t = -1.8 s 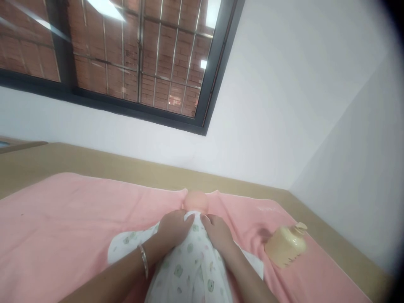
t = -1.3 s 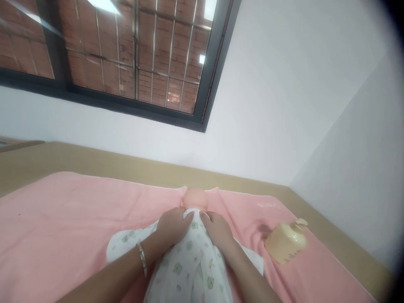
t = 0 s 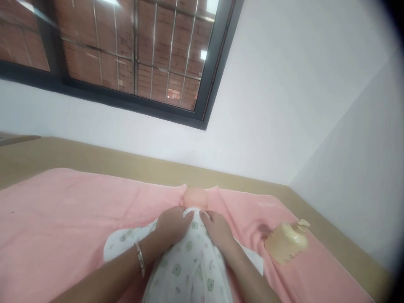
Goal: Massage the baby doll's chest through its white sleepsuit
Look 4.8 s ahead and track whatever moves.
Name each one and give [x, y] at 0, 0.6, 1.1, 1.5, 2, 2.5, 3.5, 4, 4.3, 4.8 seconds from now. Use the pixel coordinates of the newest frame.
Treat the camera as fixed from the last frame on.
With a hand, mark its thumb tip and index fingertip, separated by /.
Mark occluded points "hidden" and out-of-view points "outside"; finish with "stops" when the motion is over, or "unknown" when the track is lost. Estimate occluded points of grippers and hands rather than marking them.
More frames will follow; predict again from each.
left hand: [193, 210]/[187, 220] [193, 210]/[187, 220] [192, 210]/[187, 220] [193, 210]/[187, 220] [190, 213]/[185, 222] [188, 220]/[186, 224] [186, 213]/[184, 223] stops
right hand: [203, 210]/[204, 224] [203, 211]/[203, 224] [203, 211]/[204, 224] [203, 210]/[204, 224] [204, 214]/[205, 225] [203, 218]/[204, 228] [206, 219]/[205, 230] [205, 216]/[205, 229] [205, 213]/[205, 229] [202, 212]/[204, 226]

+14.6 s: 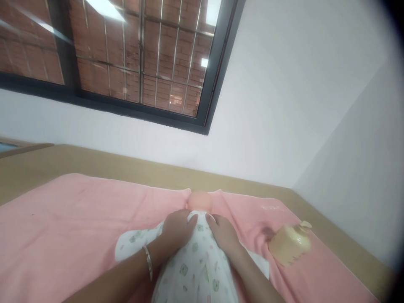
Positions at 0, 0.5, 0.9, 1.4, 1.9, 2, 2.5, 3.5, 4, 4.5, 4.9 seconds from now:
left hand: [195, 214]/[192, 224] [195, 214]/[192, 224] [195, 214]/[192, 224] [196, 214]/[192, 223] [195, 214]/[192, 223] [195, 214]/[192, 223] [195, 214]/[192, 223] [193, 216]/[194, 221] outside/[235, 293] unknown
right hand: [209, 214]/[209, 227] [209, 214]/[209, 227] [209, 214]/[209, 227] [210, 213]/[209, 226] [210, 214]/[210, 227] [210, 213]/[210, 227] [210, 214]/[210, 227] [209, 216]/[213, 231] [199, 239]/[192, 214] [199, 230]/[199, 205] [198, 233]/[197, 207]

